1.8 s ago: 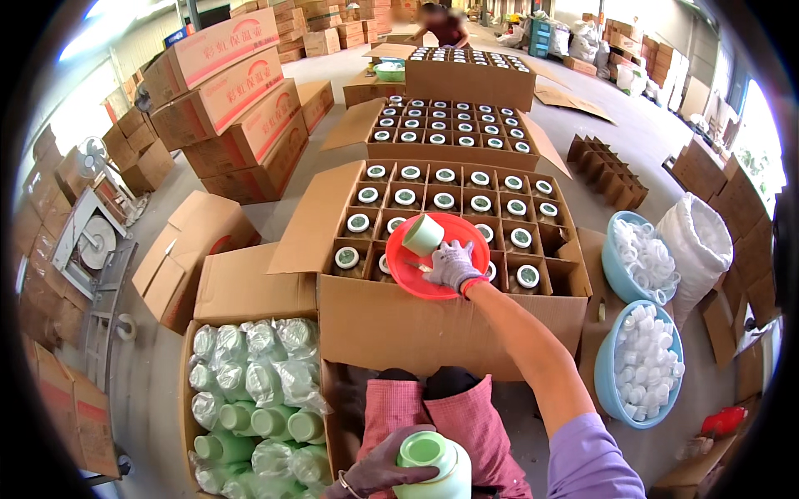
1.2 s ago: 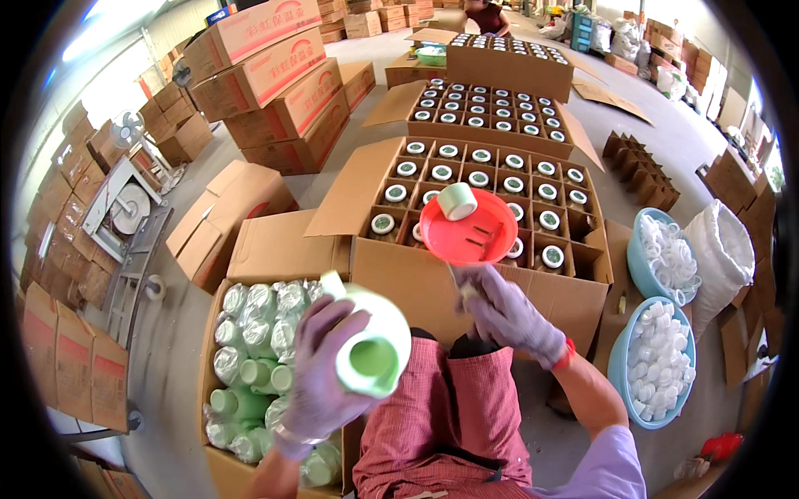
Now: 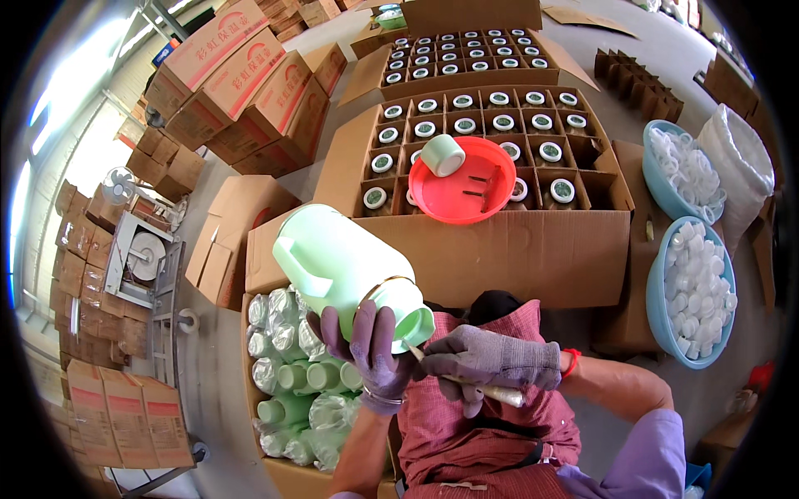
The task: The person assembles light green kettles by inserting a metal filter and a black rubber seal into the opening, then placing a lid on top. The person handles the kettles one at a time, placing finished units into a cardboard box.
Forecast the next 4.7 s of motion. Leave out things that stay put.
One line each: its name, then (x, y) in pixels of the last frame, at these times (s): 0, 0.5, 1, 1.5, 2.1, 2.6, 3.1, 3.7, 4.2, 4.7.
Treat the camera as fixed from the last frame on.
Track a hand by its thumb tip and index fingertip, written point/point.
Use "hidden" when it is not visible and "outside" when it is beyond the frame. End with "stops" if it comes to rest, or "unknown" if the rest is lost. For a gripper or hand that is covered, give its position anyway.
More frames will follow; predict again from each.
light green kettle body: (352, 272) (384, 264) (369, 256) (374, 266) (384, 245) (447, 266) (481, 408) (482, 401) stops
knife with a pale handle: (481, 385) (435, 421) (457, 376) (468, 206) (459, 197) stops
round light green kettle base: hidden hidden hidden hidden hidden (512, 211) (473, 365) (465, 323) (511, 296) (620, 203)
black screw-in plug: hidden hidden hidden hidden hidden hidden (473, 365) (494, 329) (510, 298) (620, 195)
left hand: (430, 335)/(392, 313) (434, 322)/(374, 302) (421, 328)/(389, 293) (404, 287)/(348, 254) (433, 290)/(393, 255) (403, 333)/(359, 309) (426, 359)/(440, 347) (441, 357)/(448, 322) (497, 349)/(513, 327) (486, 336)/(495, 311)
right hand: (425, 364)/(429, 383) (405, 357)/(379, 362) (408, 336)/(404, 359) (458, 209)/(470, 206) (414, 312)/(414, 288) (523, 241)/(522, 218) (502, 384)/(499, 368) (483, 333)/(486, 283) (523, 297)/(510, 268) (559, 197)/(564, 181)

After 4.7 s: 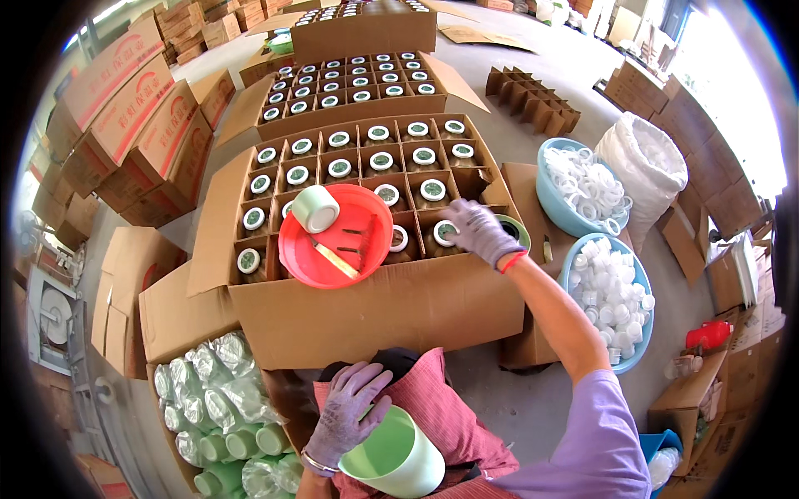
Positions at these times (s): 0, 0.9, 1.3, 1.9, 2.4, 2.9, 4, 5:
light green kettle body: (395, 455) (392, 438) (392, 438) (392, 438) (392, 438) (392, 438) (387, 459) (343, 481)
silver vacuum flask liner: (444, 237) (437, 157) (383, 238) (341, 251) (326, 337) (308, 354) (301, 404) (366, 485)
left hand: (384, 402)/(386, 378) (368, 346)/(328, 280) (331, 259)/(312, 225) (323, 257)/(274, 228) (262, 362)/(271, 323) (313, 332)/(350, 316) (251, 402)/(270, 376) (303, 468)/(328, 450)
right hand: (442, 237)/(447, 218) (478, 191)/(457, 177) (456, 221)/(450, 183) (445, 237)/(446, 185) (433, 349)/(441, 277) (607, 398)/(621, 389) (408, 492)/(410, 441) outside/(337, 481)

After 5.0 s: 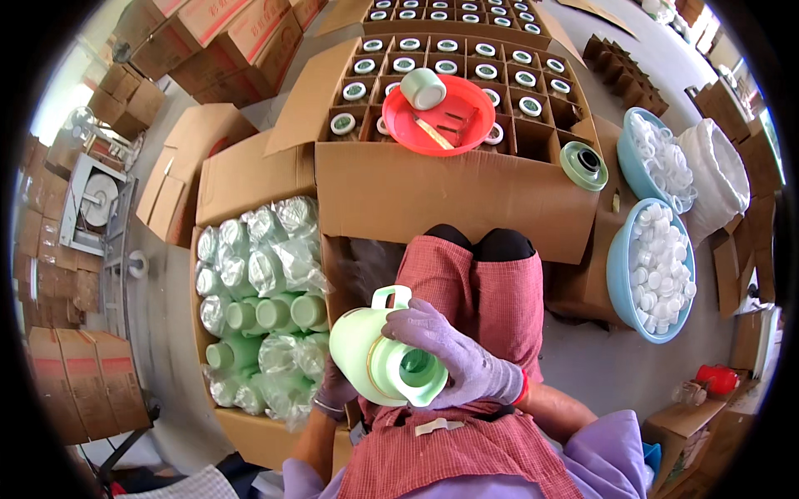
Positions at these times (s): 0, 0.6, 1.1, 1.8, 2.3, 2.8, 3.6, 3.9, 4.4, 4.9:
light green kettle body: (381, 356) (392, 313) (448, 336) (449, 342) (449, 342) (449, 342) (485, 355) (490, 367) (487, 308) (478, 277)
round light green kettle base: (583, 166) (583, 166) (583, 166) (458, 166) (434, 205) (440, 265) (517, 332) (534, 348) (548, 304) (535, 267)
black screw-in plug: (588, 160) (588, 160) (588, 160) (488, 174) (461, 211) (491, 245) (521, 326) (527, 314) (536, 293) (546, 268)
silver vacuum flask liner: (406, 363) (442, 301) (442, 309) (447, 322) (447, 322) (447, 322) hidden hidden hidden hidden
left hand: (336, 341)/(366, 330) (355, 321)/(377, 308) (433, 318)/(429, 299) (469, 199)/(469, 169) (392, 206)/(436, 193) (439, 310)/(443, 260) (430, 320)/(437, 305) (465, 339)/(476, 330) (442, 291)/(446, 278) (431, 270)/(439, 254)
right hand: (412, 413)/(394, 330) (435, 350)/(451, 253) (518, 288)/(523, 281) (472, 192)/(480, 157) (454, 235)/(445, 181) (483, 234)/(473, 236) (513, 343)/(524, 307) (520, 350)/(518, 312) (542, 282)/(513, 243) (543, 235)/(522, 209)

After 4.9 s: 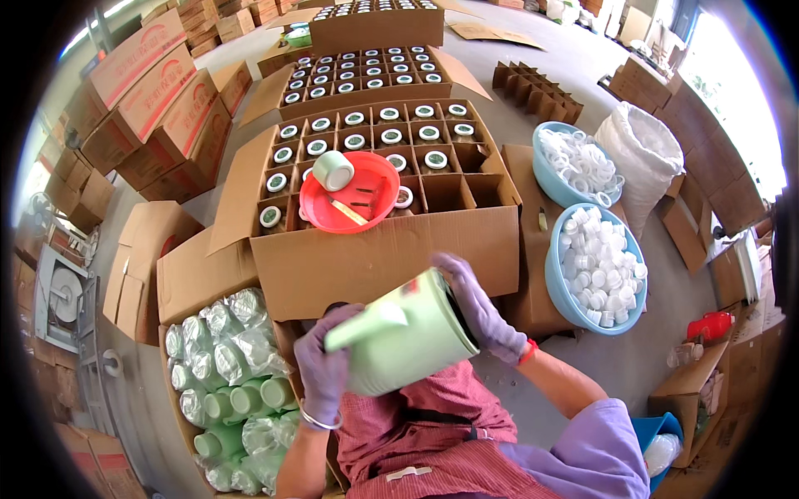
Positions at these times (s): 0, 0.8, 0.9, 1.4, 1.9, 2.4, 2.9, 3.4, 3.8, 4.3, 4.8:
light green kettle body: (402, 334) (345, 337) (336, 350) (326, 359) (330, 368) (341, 365) (382, 408) (304, 367) (336, 334) (318, 327) (291, 325)
round light green kettle base: (454, 312) (375, 303) (354, 317) (322, 331) (341, 351) (364, 343) (383, 366) (272, 320) hidden hidden hidden
black screw-in plug: (459, 312) (373, 295) (358, 317) (328, 332) (334, 351) (366, 339) (385, 365) hidden hidden hidden hidden
silver vacuum flask liner: hidden hidden hidden hidden hidden hidden hidden (346, 404) (385, 349) (390, 326) hidden
red two-pronged wrench: (372, 200) (372, 200) (372, 200) (365, 182) (315, 301) (363, 302) (374, 201) (379, 196) stops
white stopper: hidden hidden hidden hidden hidden hidden hidden hidden (607, 275) (406, 321) (343, 295)
left hand: (359, 337)/(363, 323) (295, 337)/(296, 322) (290, 347)/(292, 337) (284, 343)/(299, 348) (305, 337)/(323, 333) (285, 367)/(289, 359) (334, 410)/(340, 379) (298, 396)/(307, 380) (312, 379)/(329, 362) (319, 375)/(321, 360) (302, 367)/(306, 353)
right hand: (452, 283)/(433, 264) (370, 300)/(355, 267) (364, 253)/(354, 247) (368, 190)/(372, 186) (363, 330)/(346, 330) (355, 328)/(374, 325) (384, 198)/(381, 194) (508, 268)/(513, 254) (601, 280)/(602, 270) (404, 324)/(407, 267) (363, 250)/(367, 227)

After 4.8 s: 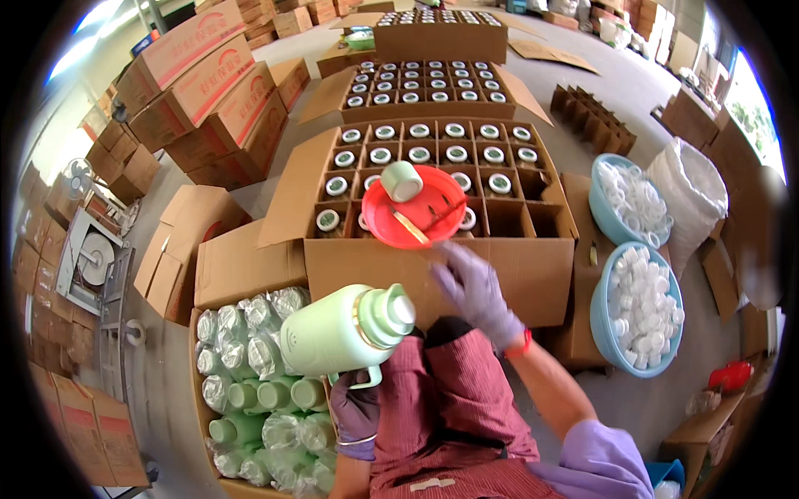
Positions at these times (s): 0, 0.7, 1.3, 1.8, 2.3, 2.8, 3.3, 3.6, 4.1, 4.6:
light green kettle body: (341, 332) (329, 299) (444, 403) (442, 426) (442, 426) (442, 426) (442, 426) (442, 426) (452, 423) (252, 435)
light green cup lid: (401, 181) (387, 283) (427, 345) (425, 380) (425, 380) (425, 380) (425, 380) (425, 380) (435, 376) (222, 467)
clear plastic bag: (216, 393) (216, 393) (216, 393) (220, 388) (195, 354) (269, 271) (400, 313) (433, 348) (446, 408) (248, 442)
left hand: (345, 375)/(352, 362) (338, 347)/(344, 337) (408, 421)/(409, 393) (246, 393)/(240, 389) (181, 373)/(184, 356) (217, 285)/(202, 265) (398, 378)/(397, 355) (385, 431)/(386, 405) (417, 432)/(410, 408) (265, 465)/(261, 458)
right hand: (431, 269)/(437, 247) (395, 319)/(375, 265) (442, 332)/(417, 319) (445, 322)/(441, 319) (426, 332)/(414, 318) (317, 267)/(322, 255) (480, 322)/(487, 300) (490, 403)/(492, 387) (509, 450)/(502, 442) (310, 424)/(293, 424)

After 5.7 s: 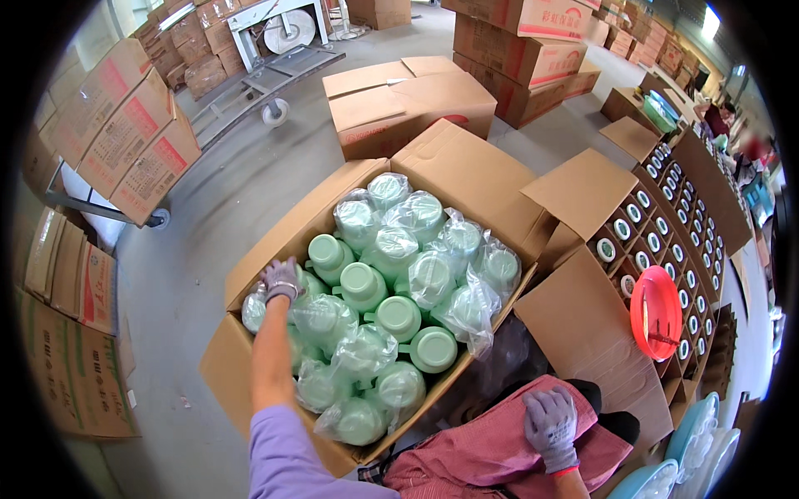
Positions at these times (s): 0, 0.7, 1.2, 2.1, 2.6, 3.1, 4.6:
knife with a pale handle: (645, 318) (645, 318) (645, 318) (616, 439) (664, 445) (624, 443) (651, 341)
light green kettle body: (306, 287) (292, 286) (268, 269) (623, 407) (666, 367) (662, 338) (618, 307)
light green cup lid: (286, 274) (612, 322) (665, 297) (689, 319) stops
left hand: (303, 289)/(292, 257) (293, 270)/(284, 269) (260, 249)/(244, 247) (628, 442)/(655, 350) (643, 441)/(695, 411) (641, 423)/(666, 412) (598, 330)/(585, 276)
right hand: (529, 412)/(528, 399) (589, 353)/(602, 333) (654, 299)/(658, 294) (638, 423)/(638, 407) (663, 469)/(672, 459) (632, 452)/(626, 453) (671, 317)/(662, 317)

